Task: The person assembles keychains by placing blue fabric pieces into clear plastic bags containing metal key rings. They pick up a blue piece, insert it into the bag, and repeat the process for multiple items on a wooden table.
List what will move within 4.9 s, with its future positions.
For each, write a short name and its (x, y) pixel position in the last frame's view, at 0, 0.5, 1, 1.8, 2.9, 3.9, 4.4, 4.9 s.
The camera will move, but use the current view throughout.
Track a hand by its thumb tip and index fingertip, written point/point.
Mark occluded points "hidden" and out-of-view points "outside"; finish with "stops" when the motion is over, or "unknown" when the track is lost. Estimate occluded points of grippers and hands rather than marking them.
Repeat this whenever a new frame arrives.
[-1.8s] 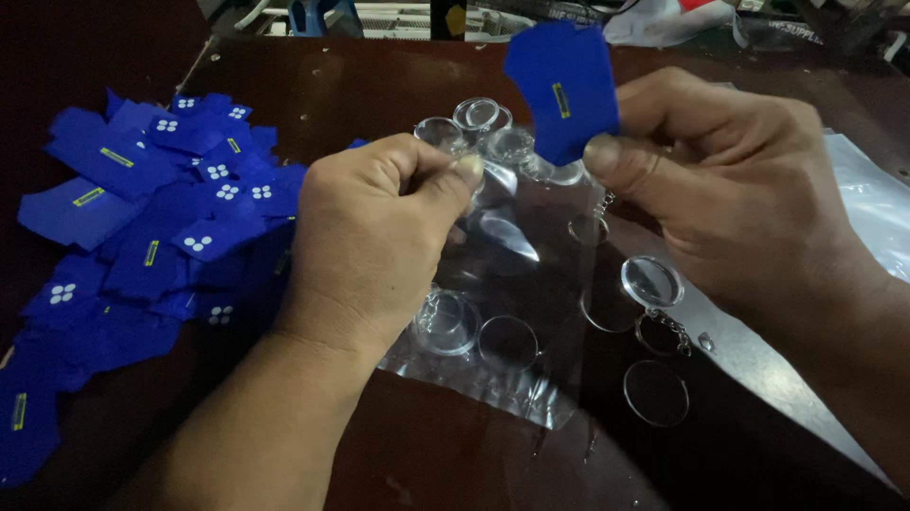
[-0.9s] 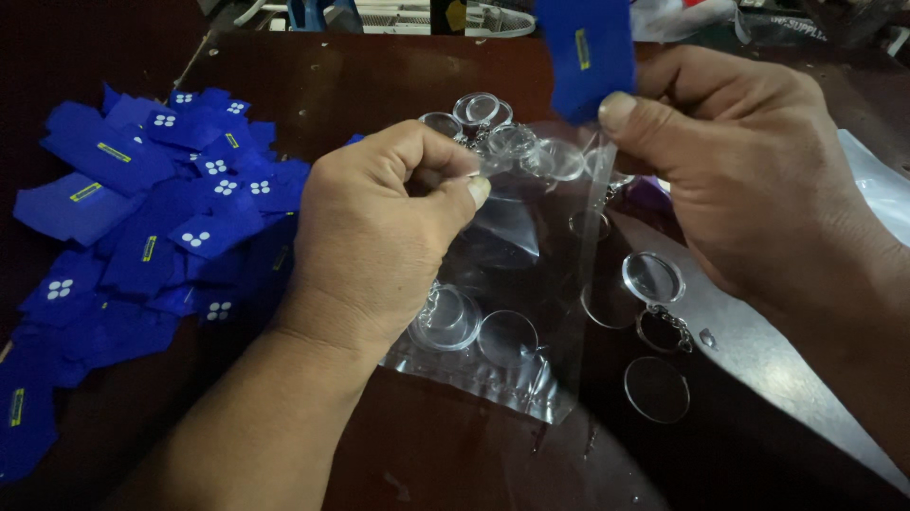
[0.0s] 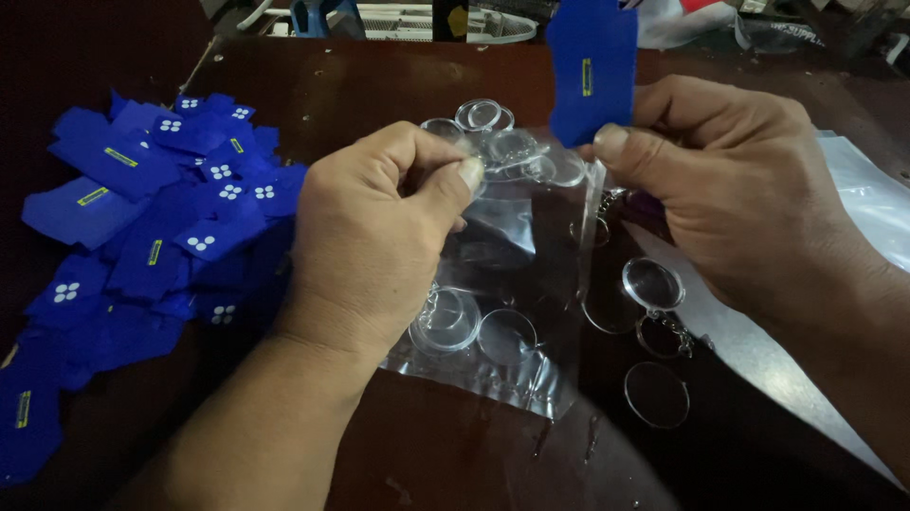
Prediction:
clear plastic bag with key ring: (498, 274) (498, 273) (498, 273) (484, 272) (488, 268) (498, 268) (500, 239) (506, 242)
blue fabric piece with yellow label: (590, 74) (596, 73) (548, 156) (560, 203) (633, 177) (610, 136) (602, 38) (583, 40)
left hand: (478, 165)/(476, 185) (479, 174)/(477, 181) (477, 169)/(475, 186) (451, 162)/(445, 193) (446, 162)/(447, 186) (460, 174)/(458, 186) (456, 164)/(453, 178) (477, 177)/(463, 187)
right hand: (592, 131)/(572, 128) (581, 135)/(568, 120) (609, 106)/(588, 119) (556, 216)/(546, 179) (589, 167)/(608, 136) (636, 132)/(637, 118) (625, 23)/outside (625, 41)/(625, 41)

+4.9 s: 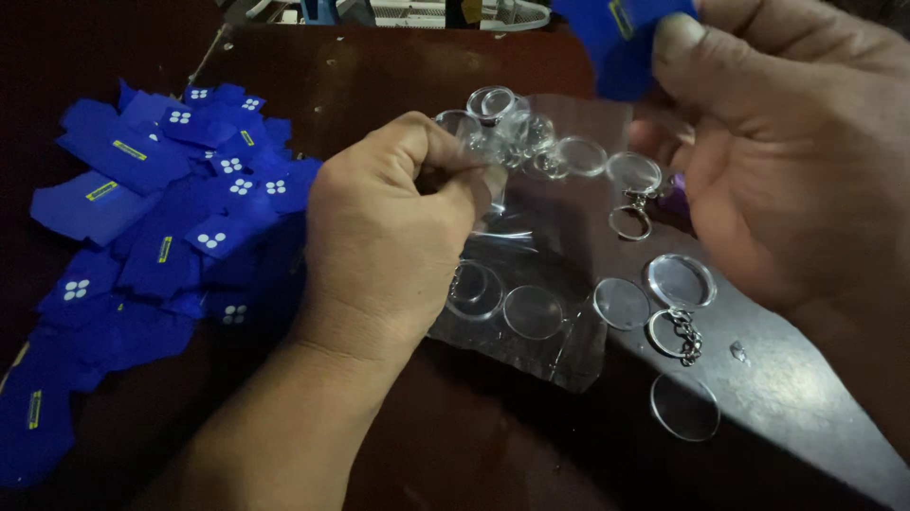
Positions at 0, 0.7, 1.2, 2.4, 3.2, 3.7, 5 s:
blue fabric piece with yellow label: (621, 28) (661, 3) (610, 38) outside (684, 18) (641, 50) (589, 86)
left hand: (499, 175)/(485, 186) (498, 156)/(489, 177) (502, 152)/(505, 166) (509, 155)/(506, 198) (505, 155)/(502, 189) (505, 149)/(493, 200) (493, 153)/(500, 154)
right hand: (669, 30)/(670, 30) (659, 43)/(679, 20) (613, 84)/(597, 54) (681, 28)/(696, 33) (676, 57)/(666, 71) (645, 78)/(619, 88) (680, 19)/(622, 38)

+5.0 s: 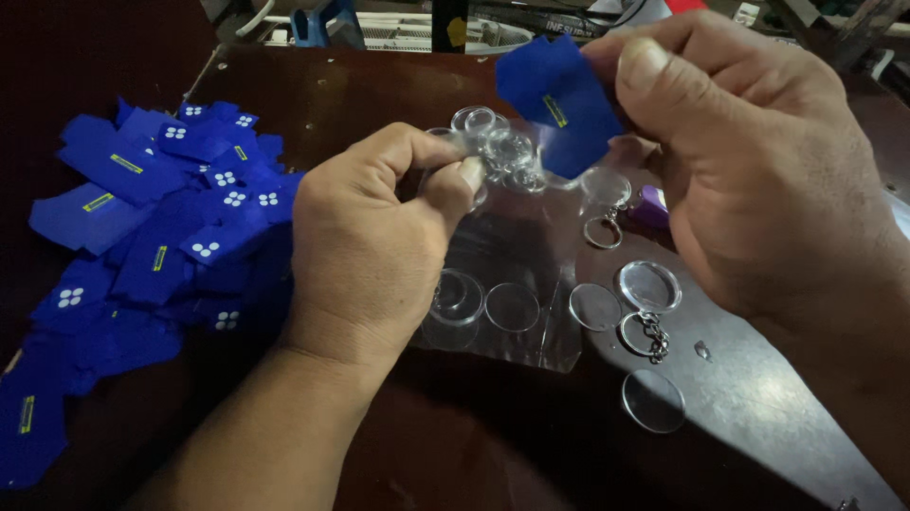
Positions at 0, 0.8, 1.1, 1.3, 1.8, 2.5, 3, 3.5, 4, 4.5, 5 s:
clear plastic bag with key ring: (509, 248) (513, 245) (510, 247) (510, 247) (521, 235) (507, 224) (520, 300) (513, 341) (552, 313) (583, 291) (582, 277)
blue fabric piece with yellow label: (556, 108) (578, 141) (562, 175) (575, 174) (592, 151) (563, 128) (562, 208) (544, 254) (565, 271) (606, 259) (582, 275)
left hand: (472, 167)/(478, 168) (471, 161)/(472, 189) (471, 159)/(475, 175) (490, 163)/(480, 151) (481, 234)/(472, 192) (482, 285)/(465, 252) (474, 274)/(479, 315) (467, 270)/(470, 322) (484, 338)/(475, 294) (503, 371)/(482, 332) (473, 358)/(463, 357)
right hand: (630, 52)/(583, 67) (623, 146)/(615, 54) (599, 140)/(604, 52) (599, 113)/(591, 119) (625, 88)/(622, 53) (622, 178)/(597, 194) (580, 255)/(564, 255) (590, 250)/(577, 284) (640, 231)/(636, 261) (699, 216)/(683, 259) (674, 226)/(647, 284)

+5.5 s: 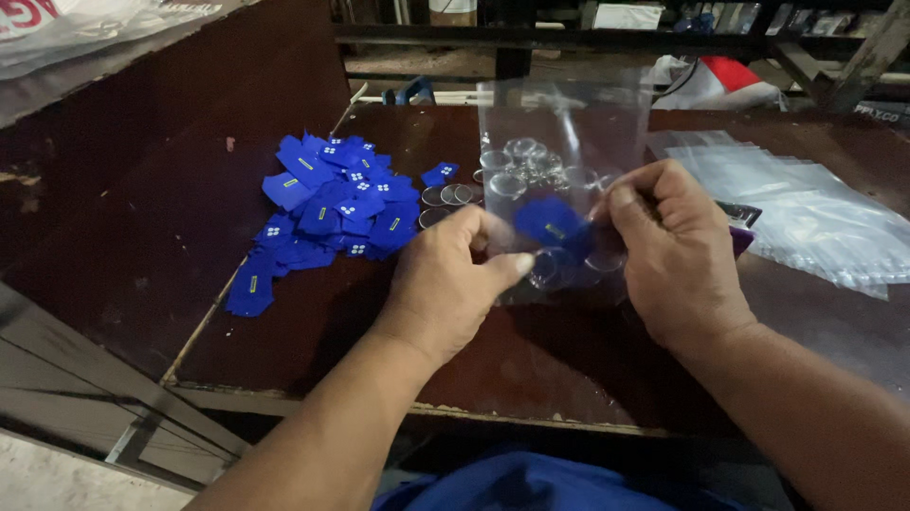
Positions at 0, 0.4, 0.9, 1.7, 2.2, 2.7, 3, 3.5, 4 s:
clear plastic bag with key ring: (559, 192) (560, 169) (555, 196) (563, 210) (579, 178) (547, 238) (561, 236) (558, 233) (582, 218)
blue fabric piece with yellow label: (552, 227) (545, 216) (539, 233) (549, 241) (555, 230) (531, 280) (544, 278) (542, 276) (561, 262)
left hand: (526, 262)/(512, 257) (495, 242)/(497, 247) (493, 235)/(497, 249) (525, 253)/(508, 222) (477, 222)/(469, 201) (510, 242)/(502, 221) (449, 226)/(453, 193) (302, 238)/(310, 221) (305, 239)/(319, 233)
right hand: (616, 190)/(609, 206) (603, 199)/(600, 201) (573, 224)/(569, 235) (577, 212)/(575, 225) (593, 182)/(584, 193) (573, 218)/(574, 224) (596, 216)/(588, 214) (590, 212)/(580, 214) (633, 197)/(618, 198)

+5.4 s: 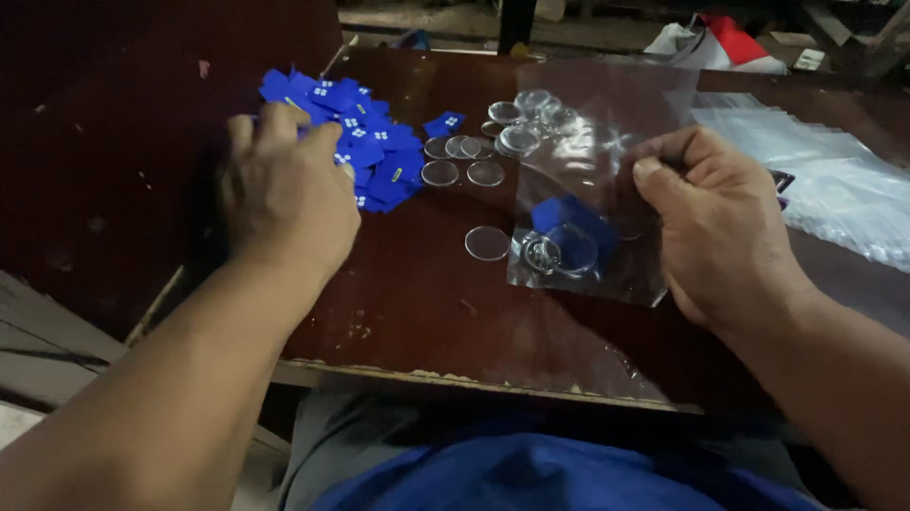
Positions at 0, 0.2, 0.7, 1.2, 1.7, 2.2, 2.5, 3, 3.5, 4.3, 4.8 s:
clear plastic bag with key ring: (600, 182) (600, 182) (599, 184) (596, 184) (598, 183) (590, 184) (592, 182) (579, 204) (577, 225) (559, 244) (564, 243)
blue fabric piece with yellow label: (573, 231) (575, 232) (574, 234) (573, 235) (574, 235) (567, 238) (560, 238) (561, 248) (561, 252) (543, 267) (546, 270)
blue fabric piece with white dots: (353, 159) (353, 159) (353, 159) (362, 161) (370, 163) (389, 126) (493, 153) (533, 166) (551, 183) (545, 196) (550, 194)
left hand: (342, 171)/(340, 138) (364, 174)/(353, 159) (356, 182)/(341, 124) (375, 162)/(362, 181) (360, 180)/(352, 174) (369, 139)/(367, 148) (455, 169)/(482, 149) (502, 184)/(511, 169) (512, 199)/(547, 187) (504, 193)/(515, 190) (513, 199)/(527, 189)
right hand: (641, 159)/(636, 161) (638, 164)/(637, 159) (638, 160)/(639, 162) (635, 163)/(629, 167) (636, 162)/(635, 162) (621, 179)/(622, 154) (626, 179)/(621, 160) (603, 187)/(604, 176) (585, 209)/(574, 195) (586, 229)/(544, 161) (572, 224)/(542, 177)

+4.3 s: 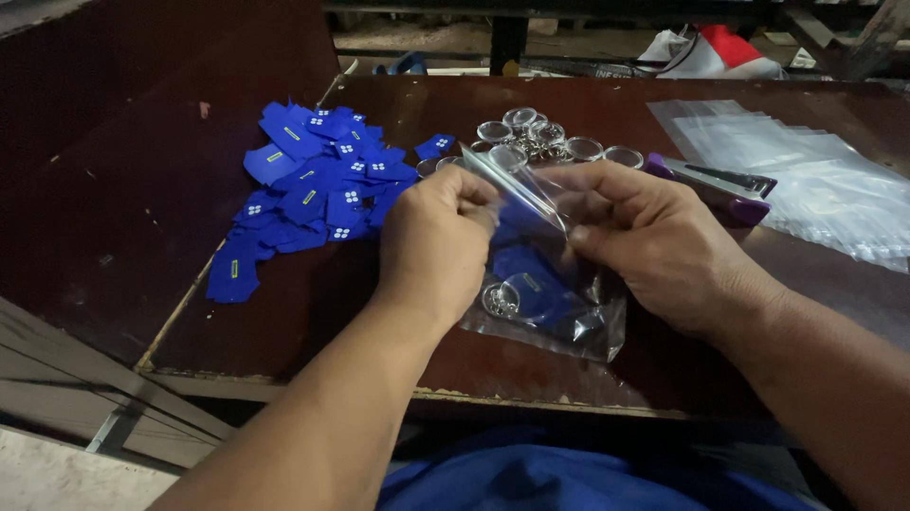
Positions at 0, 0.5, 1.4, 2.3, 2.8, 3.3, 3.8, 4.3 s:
clear plastic bag with key ring: (545, 258) (549, 257) (528, 248) (497, 213) (512, 217) (526, 233) (538, 220) (542, 233)
blue fabric piece with yellow label: (530, 281) (533, 284) (511, 280) (488, 263) (496, 268) (503, 278) (515, 268) (516, 273)
blue fabric piece with white dots: (520, 216) (524, 216) (600, 188) (535, 243) (556, 215) (623, 126) (591, 77) (569, 99)
left hand: (491, 211)/(500, 207) (498, 217)/(511, 206) (464, 205)/(477, 189) (476, 201)/(467, 164) (470, 186)/(472, 182) (481, 191)/(489, 190) (495, 189)/(498, 190) (496, 191)/(495, 199)
right hand: (568, 243)/(524, 181) (555, 239)/(525, 195) (608, 198)/(611, 147) (545, 246)/(547, 239) (576, 216)/(570, 201) (633, 150)/(636, 139) (605, 96)/(615, 106) (584, 112)/(590, 108)

